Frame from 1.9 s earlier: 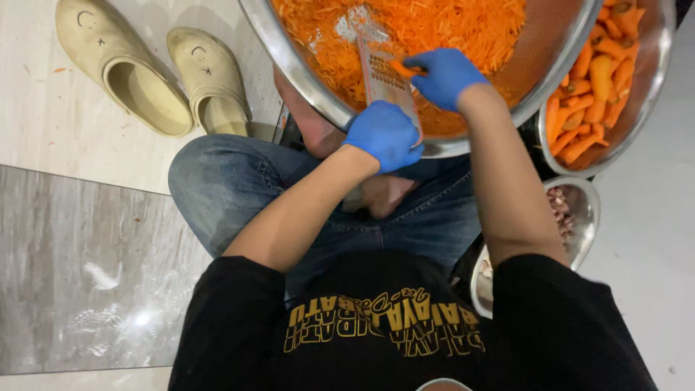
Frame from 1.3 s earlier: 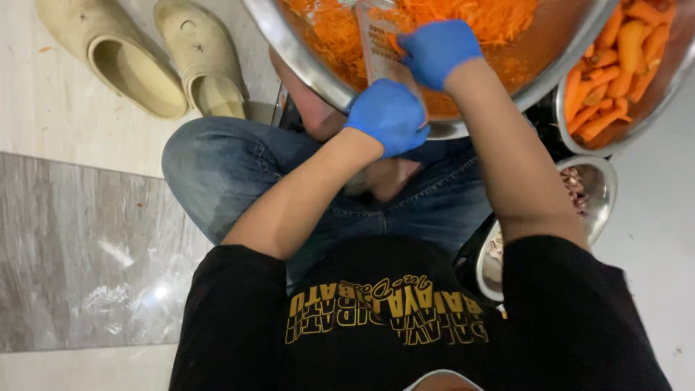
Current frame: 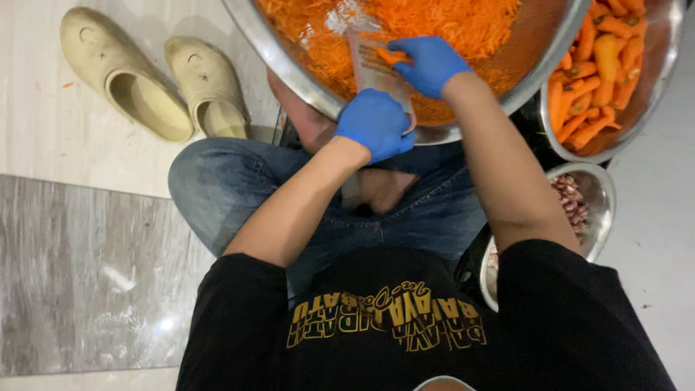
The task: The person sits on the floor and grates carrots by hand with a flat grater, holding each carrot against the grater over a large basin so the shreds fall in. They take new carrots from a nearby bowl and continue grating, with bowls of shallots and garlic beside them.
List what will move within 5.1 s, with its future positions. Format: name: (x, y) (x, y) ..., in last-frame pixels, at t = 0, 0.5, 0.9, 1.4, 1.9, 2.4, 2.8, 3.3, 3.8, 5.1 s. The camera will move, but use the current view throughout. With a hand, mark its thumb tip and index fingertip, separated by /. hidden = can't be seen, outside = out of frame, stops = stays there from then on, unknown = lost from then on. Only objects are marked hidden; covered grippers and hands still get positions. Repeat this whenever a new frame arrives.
small peeled carrot: (392, 56) (383, 48) (388, 61) (390, 57) (397, 83) (399, 57) (390, 65) (406, 88) (401, 91) hidden
right hand: (395, 66)/(389, 48) (382, 57)/(380, 47) (394, 70)/(391, 61) (392, 65)/(395, 55) (408, 87)/(422, 77) (402, 63)/(419, 70) (387, 65)/(405, 68) (410, 91)/(425, 89) (406, 86)/(419, 93) (390, 60)/(405, 72)

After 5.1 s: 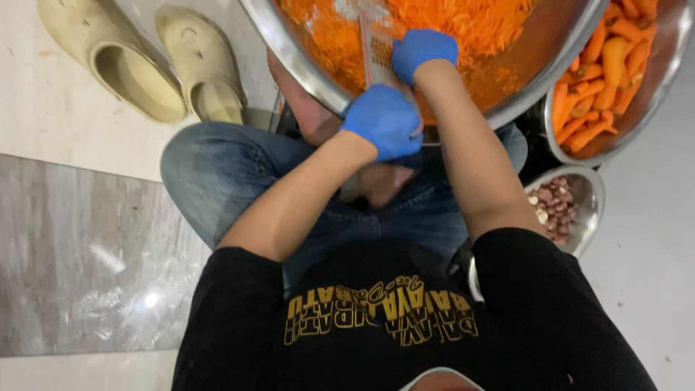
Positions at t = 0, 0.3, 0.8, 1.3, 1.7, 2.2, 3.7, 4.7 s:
right hand: (396, 47)/(410, 60) (407, 64)/(426, 71) (405, 66)/(420, 72) (411, 78)/(432, 86) (407, 42)/(425, 60) (397, 34)/(413, 43) (404, 67)/(423, 82) (387, 30)/(403, 46)

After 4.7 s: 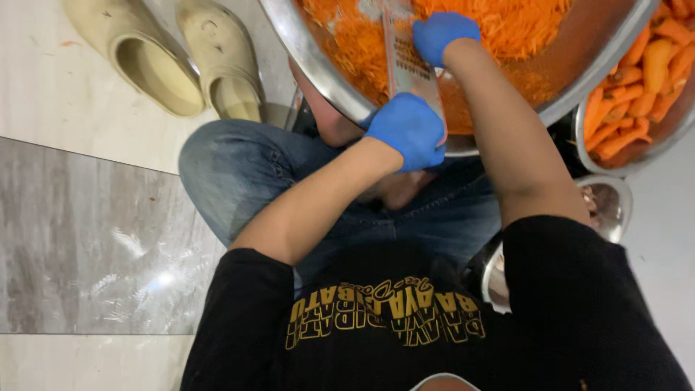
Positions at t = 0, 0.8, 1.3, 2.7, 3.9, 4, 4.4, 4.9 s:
right hand: (413, 25)/(429, 42) (421, 81)/(437, 66) (432, 79)/(441, 85) (416, 66)/(424, 80) (418, 38)/(429, 58) (418, 27)/(429, 48) (412, 31)/(426, 49) (412, 41)/(424, 59)

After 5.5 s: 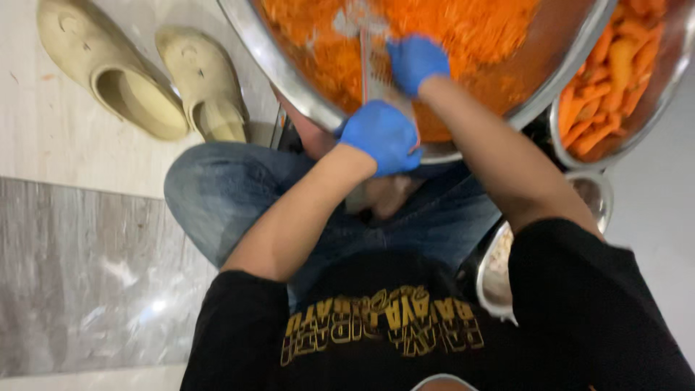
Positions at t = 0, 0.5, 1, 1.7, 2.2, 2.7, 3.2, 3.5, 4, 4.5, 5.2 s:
flat metal grater with pink rim: (383, 76) (375, 65) (381, 55) (389, 84) (389, 84) (389, 84) (392, 77) (378, 74) (377, 71) (390, 67) (334, 63)
left hand: (416, 153)/(400, 150) (415, 140)/(401, 138) (410, 123)/(399, 114) (405, 190)/(411, 166) (363, 152)/(368, 143) (298, 180)/(299, 157) (351, 139)/(359, 110) (355, 113)/(348, 105) (396, 147)/(370, 146) (368, 181)/(336, 181) (225, 96)/(243, 138)
right hand: (387, 44)/(399, 56) (379, 34)/(397, 41) outside (381, 225)/(385, 215) (336, 166)/(323, 172) (507, 126)/(508, 129) (526, 98)/(535, 102) (549, 99)/(566, 109) (544, 112)/(567, 117) (541, 120)/(561, 122) (537, 120)/(560, 114)

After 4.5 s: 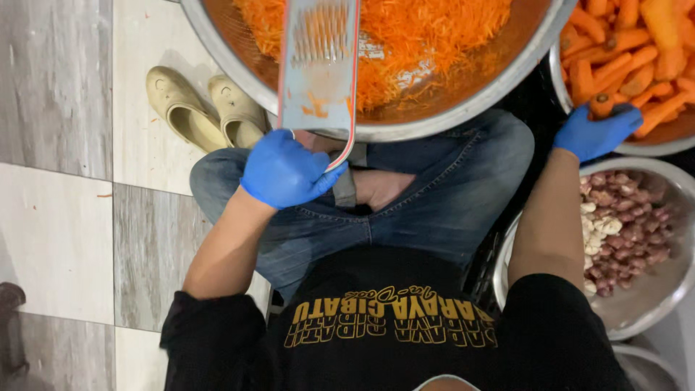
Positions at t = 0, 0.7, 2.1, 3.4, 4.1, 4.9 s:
flat metal grater with pink rim: (319, 65) (307, 77) (466, 64) (379, 51) (243, 23) (301, 8)
large perforated steel basin: (378, 11) (378, 11) (367, 33) (370, 1) outside outside
left hand: (338, 169)/(310, 171) (234, 114)/(250, 145) (370, 101)/(359, 98) (381, 90)/(387, 75) (273, 53)/(267, 40) (316, 72)/(311, 54)
right hand: (594, 106)/(619, 104) (589, 107)/(618, 95) (493, 146)/(516, 70) (431, 115)/(401, 102) outside/(292, 26) (433, 53)/(438, 35)

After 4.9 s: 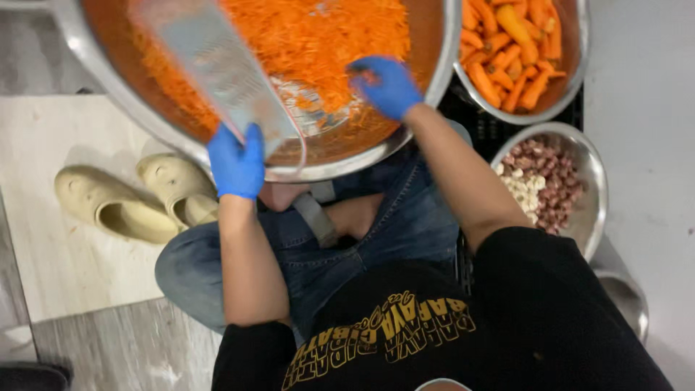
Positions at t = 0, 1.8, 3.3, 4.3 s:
flat metal grater with pink rim: (223, 71) (292, 102) (303, 109) (308, 113)
thick peeled carrot: hidden (505, 17) (339, 111) (329, 97)
left hand: (252, 125)/(241, 111) (323, 135)/(297, 134) (358, 152)/(345, 151) (361, 156)/(347, 161)
right hand: (353, 84)/(351, 69) outside (347, 111)/(336, 102) (334, 97)/(325, 92)

